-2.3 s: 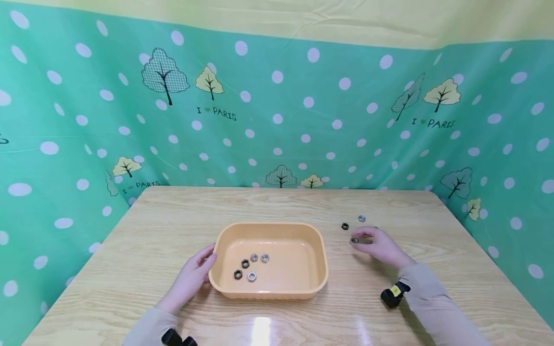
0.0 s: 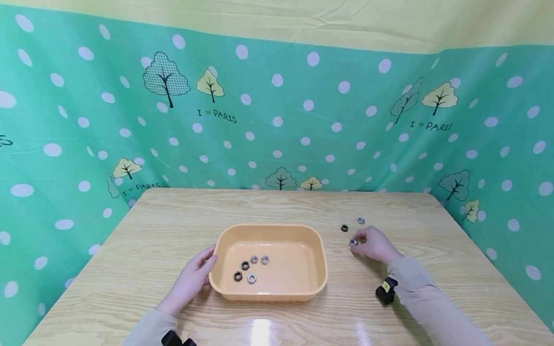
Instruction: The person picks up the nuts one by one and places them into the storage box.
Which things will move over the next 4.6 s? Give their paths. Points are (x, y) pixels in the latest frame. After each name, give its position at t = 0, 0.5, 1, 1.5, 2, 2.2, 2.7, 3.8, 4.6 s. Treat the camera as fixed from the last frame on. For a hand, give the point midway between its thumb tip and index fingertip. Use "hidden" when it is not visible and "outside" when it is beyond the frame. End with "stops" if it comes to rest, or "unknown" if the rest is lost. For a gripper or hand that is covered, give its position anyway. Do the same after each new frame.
silver hex nut: (353, 243) (354, 243) (354, 243) (354, 243) (354, 243) (354, 243) (352, 240) (345, 236) (340, 232)
right hand: (351, 249) (351, 249) (351, 249) (352, 251) (352, 251) (352, 250) (350, 247) (344, 242) (340, 236)

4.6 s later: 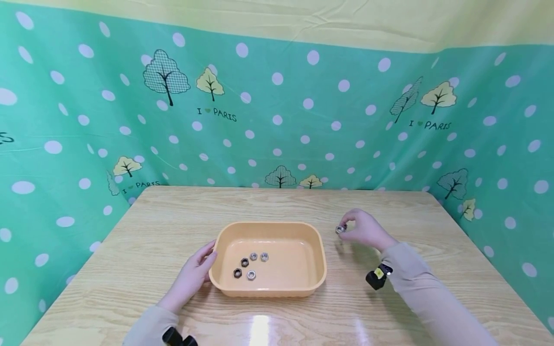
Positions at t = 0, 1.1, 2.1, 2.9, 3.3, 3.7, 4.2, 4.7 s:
silver hex nut: (339, 230) (313, 221) (290, 219) (270, 220) (258, 222) (253, 226) (250, 239) (250, 252)
right hand: (339, 234) (310, 226) (286, 224) (266, 225) (253, 227) (249, 231) (245, 246) (247, 259)

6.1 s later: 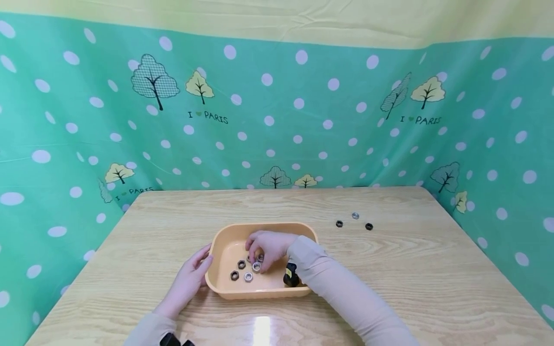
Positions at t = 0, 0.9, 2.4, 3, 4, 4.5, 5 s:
right hand: (254, 272) (254, 274) (252, 245) (276, 231) (296, 231) (307, 235) (322, 241)

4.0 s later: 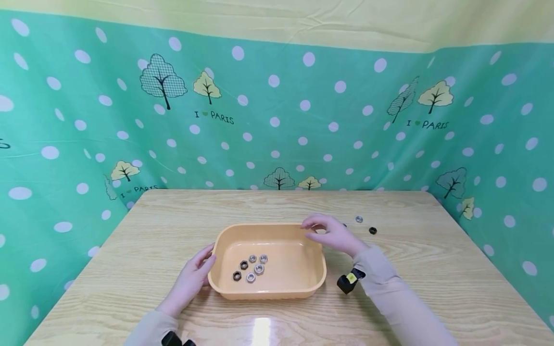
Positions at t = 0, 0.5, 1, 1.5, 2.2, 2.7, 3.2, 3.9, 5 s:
right hand: (300, 233) (311, 237) (326, 244) (336, 250) (355, 247) (368, 246) (376, 244) (380, 241) (374, 235)

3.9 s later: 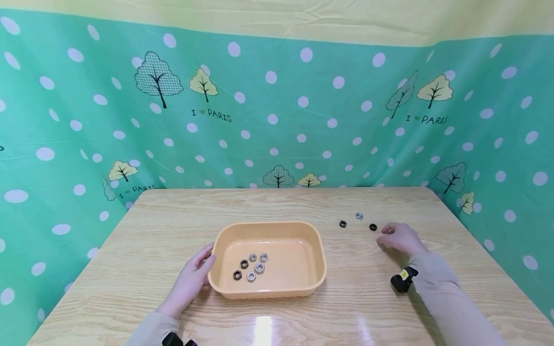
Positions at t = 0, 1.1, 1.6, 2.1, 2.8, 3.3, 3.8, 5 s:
right hand: (380, 238) (374, 232) (374, 232) (373, 232) (373, 232) (374, 233) (375, 233) (368, 231)

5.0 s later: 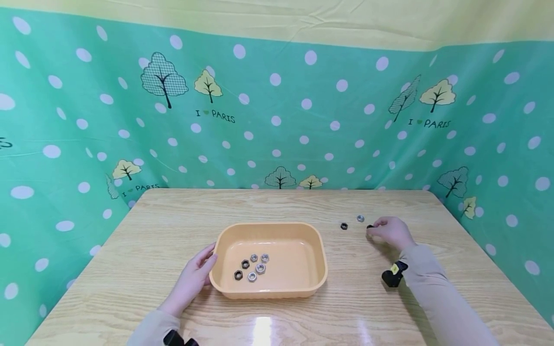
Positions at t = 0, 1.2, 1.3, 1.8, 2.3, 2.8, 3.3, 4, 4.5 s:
black hex nut: (370, 227) (363, 229) (362, 229) (357, 228) (352, 228) (348, 227) (345, 226) (343, 225) (338, 222)
right hand: (370, 233) (362, 234) (362, 234) (357, 234) (351, 233) (346, 231) (344, 231) (342, 229) (337, 226)

